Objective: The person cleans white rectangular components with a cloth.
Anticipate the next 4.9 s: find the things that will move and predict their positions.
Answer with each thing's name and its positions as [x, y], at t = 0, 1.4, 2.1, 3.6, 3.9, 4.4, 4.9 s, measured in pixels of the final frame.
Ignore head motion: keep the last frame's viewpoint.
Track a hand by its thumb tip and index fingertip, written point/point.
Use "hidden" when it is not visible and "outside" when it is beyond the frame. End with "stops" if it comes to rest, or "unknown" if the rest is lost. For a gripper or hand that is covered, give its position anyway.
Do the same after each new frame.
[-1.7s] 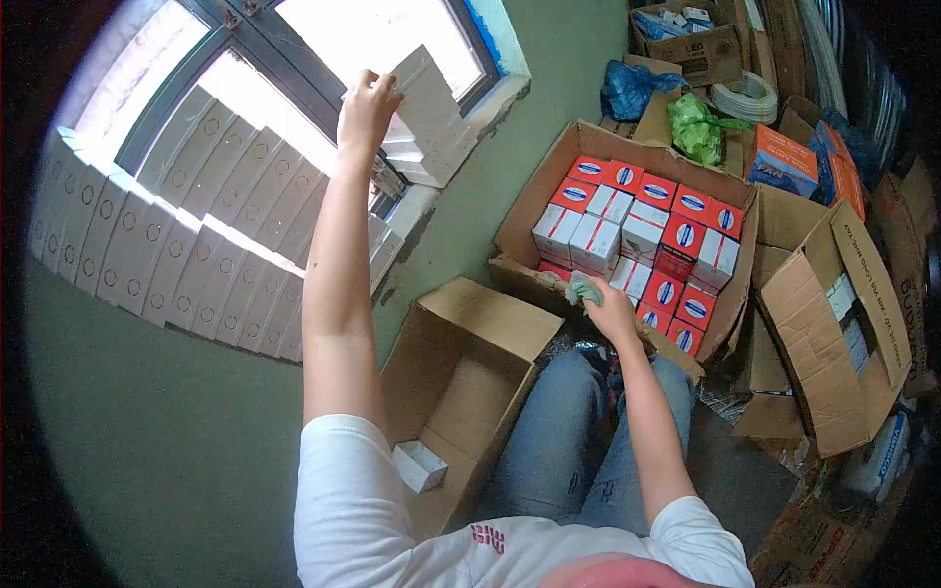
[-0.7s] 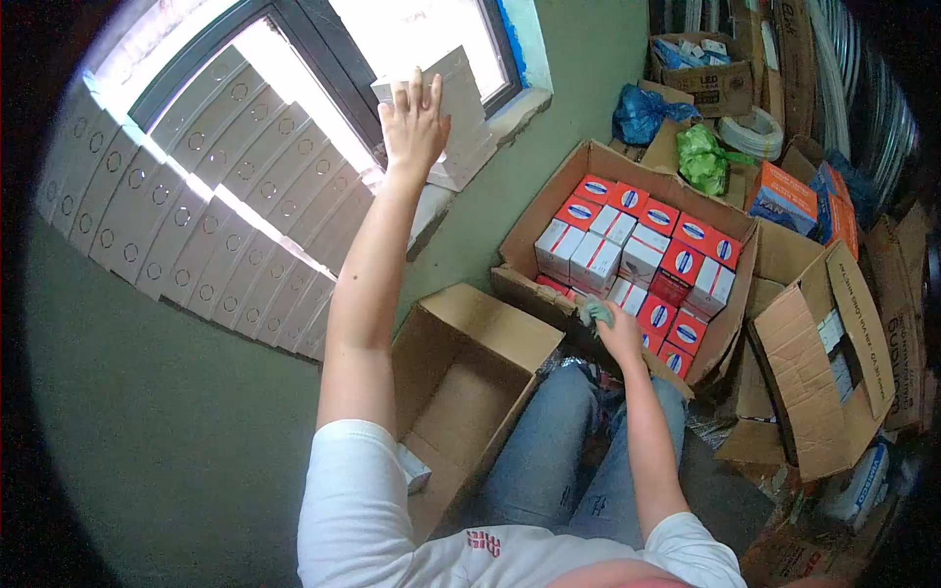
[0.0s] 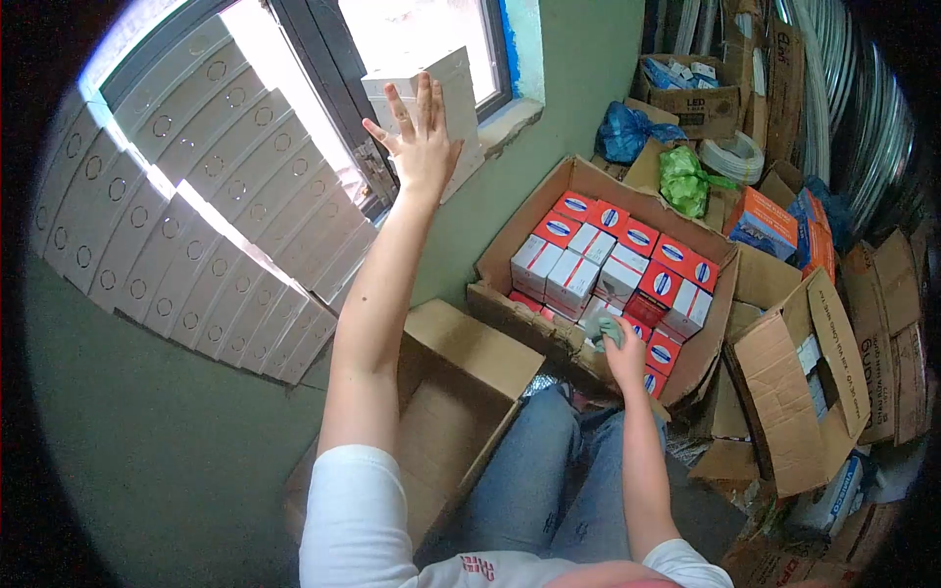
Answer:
grey-green cloth: [604, 329] [597, 325] [629, 350] [623, 350] [625, 345] [646, 322] [622, 314]
white rectangular plastic box: [375, 486] [375, 486] [375, 486] [378, 489] [409, 438] [615, 323] [607, 325]
left hand: [461, 142]/[437, 86] [512, 226]/[505, 203] outside [379, 499]/[376, 495] [392, 452]/[384, 439] [598, 326]/[592, 329] [594, 328]/[599, 332]
right hand: [606, 337]/[614, 316] [599, 329]/[605, 316] [637, 343]/[636, 342] [629, 343]/[627, 347] [635, 336]/[631, 338] [637, 341]/[648, 319] [606, 343]/[617, 316]

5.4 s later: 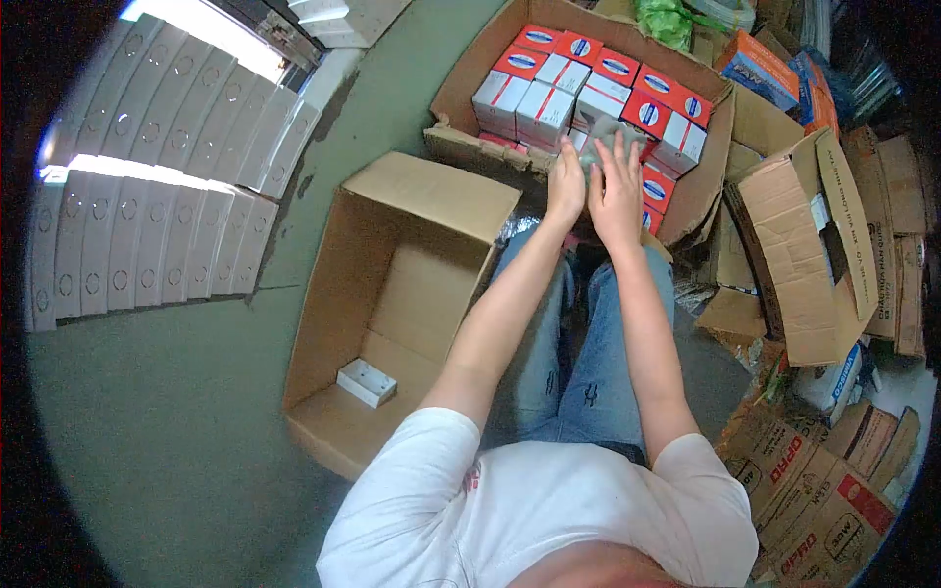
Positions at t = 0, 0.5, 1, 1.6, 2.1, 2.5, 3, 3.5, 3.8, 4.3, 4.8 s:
grey-green cloth: [609, 138] [624, 156] [632, 155] [633, 154] [638, 148] [656, 149] [672, 155] [645, 174] [645, 165] [656, 164] [634, 160]
white rectangular plastic box: [590, 153] [600, 167] [608, 171] [607, 175] [611, 160] [622, 158] [636, 170] [608, 182] [606, 184] [610, 178] [604, 163]
left hand: [562, 138]/[580, 156] [575, 140]/[583, 170] [598, 153]/[590, 177] [597, 154]/[592, 181] [596, 152]/[590, 177] [621, 169]/[608, 182] [627, 185]/[615, 193] [591, 164]/[604, 159] [591, 169]/[608, 179] [613, 177]/[605, 171] [596, 171]/[589, 173]
right hand: [596, 166]/[600, 141] [616, 162]/[637, 147] [623, 158]/[637, 151] [619, 153]/[633, 148] [635, 145]/[635, 139] [660, 149]/[638, 143] [670, 155]/[644, 150] [636, 157]/[631, 154] [632, 157]/[644, 154] [647, 150]/[651, 156] [621, 155]/[618, 152]

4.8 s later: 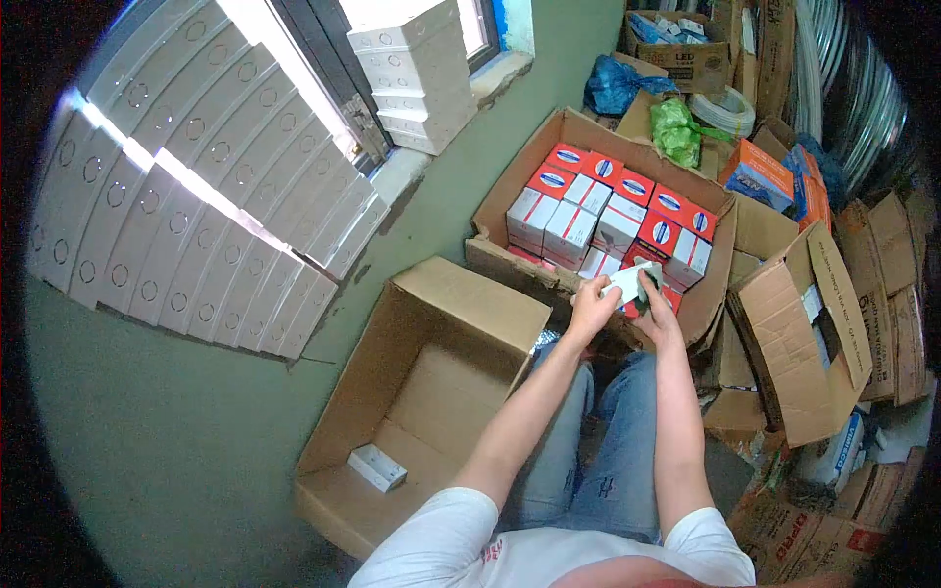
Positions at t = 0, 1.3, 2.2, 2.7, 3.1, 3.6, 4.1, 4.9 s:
grey-green cloth: [650, 279] [654, 279] [605, 267] [621, 261] [641, 283] [637, 285] [644, 297] [612, 271]
white rectangular plastic box: [628, 285] [623, 284] [609, 251] [602, 266] [608, 260] [604, 252] [646, 279] [601, 269]
left hand: [620, 292]/[613, 293] [578, 256]/[605, 286] [571, 252]/[602, 258] [601, 261]/[604, 272] [620, 275]/[620, 282] [620, 278]/[614, 294] [633, 295]/[630, 295] [597, 271]/[603, 282]
right hand: [640, 276]/[636, 273] [640, 270]/[644, 268] [608, 286]/[612, 251] [623, 281]/[634, 251] [639, 273]/[618, 269] [634, 273]/[611, 267] [669, 325]/[662, 306] [738, 458]/[752, 445]

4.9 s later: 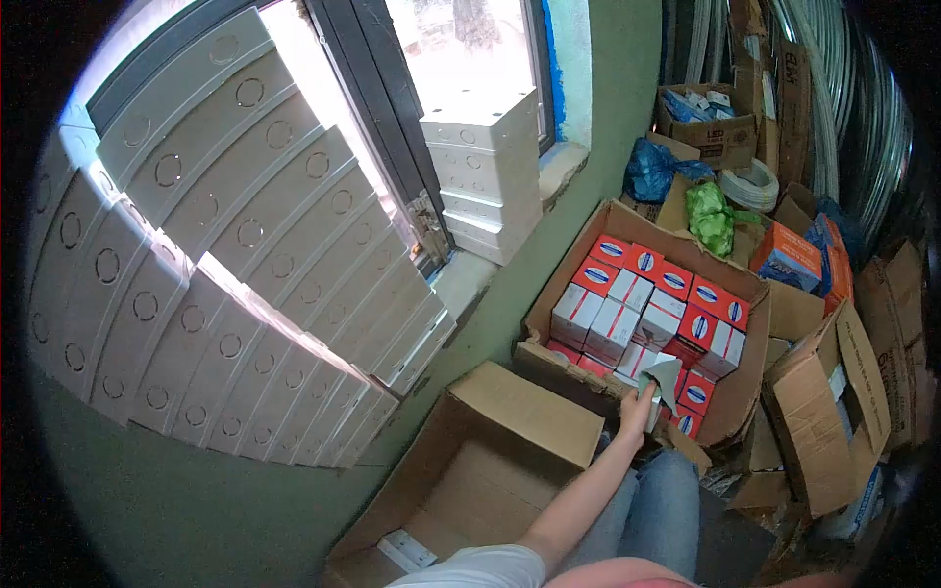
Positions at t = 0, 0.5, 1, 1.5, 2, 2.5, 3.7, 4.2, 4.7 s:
grey-green cloth: [663, 381] [671, 393] [671, 390] [684, 400] [685, 396] [672, 401] [675, 406] [709, 391] [704, 396]
white rectangular plastic box: [653, 379] [663, 394] [661, 387] [686, 388] [677, 386] [677, 387] [675, 395] [679, 407] [675, 411]
left hand: [650, 381]/[653, 391] [659, 388]/[660, 395] [658, 385]/[660, 394] [673, 384]/[673, 391] [683, 389]/[672, 408] [660, 379]/[661, 398] [666, 388]/[662, 405] stops
right hand: [768, 541]/[781, 527] [755, 554]/[769, 542] [729, 564]/[734, 554] [705, 449]/[709, 434] [696, 391]/[686, 389] [680, 405]/[669, 406] [680, 410]/[667, 415] [706, 394]/[694, 396] [697, 405]/[700, 396]

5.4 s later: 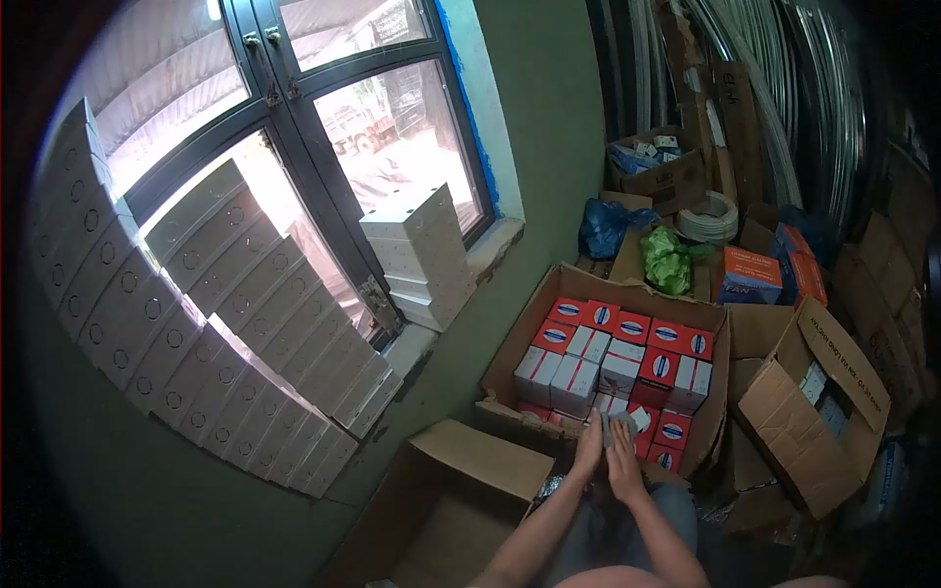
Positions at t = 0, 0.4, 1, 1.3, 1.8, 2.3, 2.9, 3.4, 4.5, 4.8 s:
grey-green cloth: [619, 426] [622, 425] [630, 390] [630, 392] [619, 402] [595, 419] [620, 410] [607, 415] [629, 398] [648, 394]
white rectangular plastic box: [623, 420] [613, 414] [614, 431] [620, 437] [610, 439] [599, 426] [602, 428] [600, 430] [605, 428] [621, 425]
left hand: [592, 410]/[609, 422] [595, 409]/[611, 430] [568, 414]/[594, 432] [616, 432]/[626, 432] [601, 433]/[610, 434] [574, 415]/[589, 415] [579, 412]/[594, 430] [581, 411]/[583, 427] [583, 420]/[586, 434] [593, 418]/[600, 435]
right hand: [611, 446]/[615, 421] [613, 447]/[623, 421] [641, 396]/[639, 389] [641, 393]/[635, 392] [624, 416]/[628, 404] [601, 434]/[607, 407] [632, 422]/[621, 409] [618, 415]/[612, 414] [624, 419]/[634, 401] [655, 410]/[648, 402]

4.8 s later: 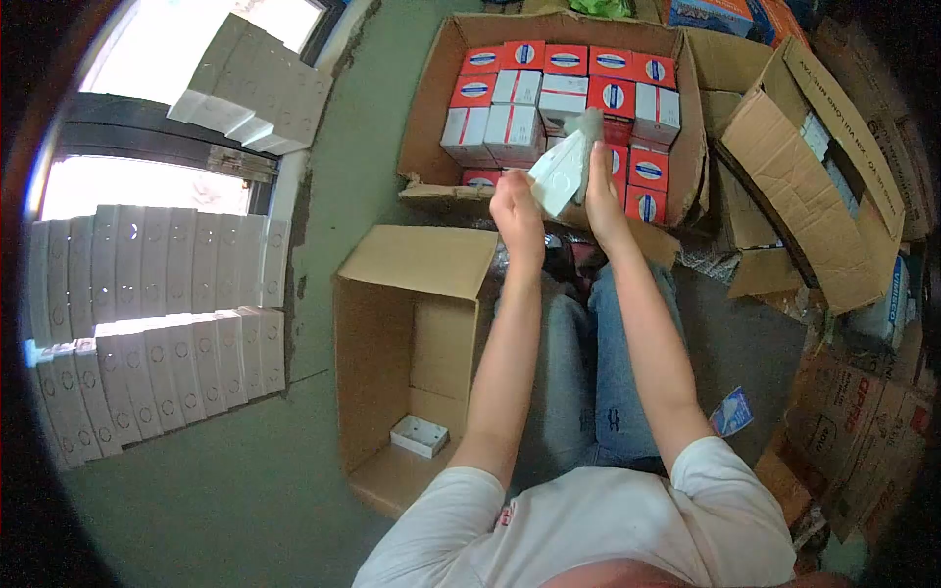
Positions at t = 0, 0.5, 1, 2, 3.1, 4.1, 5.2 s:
grey-green cloth: [587, 126] [613, 125] [568, 163] [552, 172] [578, 141] [516, 194] [513, 175]
white rectangular plastic box: [559, 172] [594, 173] [555, 187] [560, 193] [557, 206] [555, 228] [545, 175]
left hand: [511, 172]/[533, 192] [580, 180]/[589, 166] [516, 166]/[542, 187] [543, 167]/[543, 176] [504, 189]/[538, 179] [522, 198]/[540, 193] [488, 180]/[522, 168]
right hand: [601, 146]/[593, 137] [633, 139]/[612, 131] [575, 152]/[571, 140] [561, 163]/[540, 156] [574, 147]/[577, 145] [515, 212]/[522, 182] [528, 207]/[518, 158]

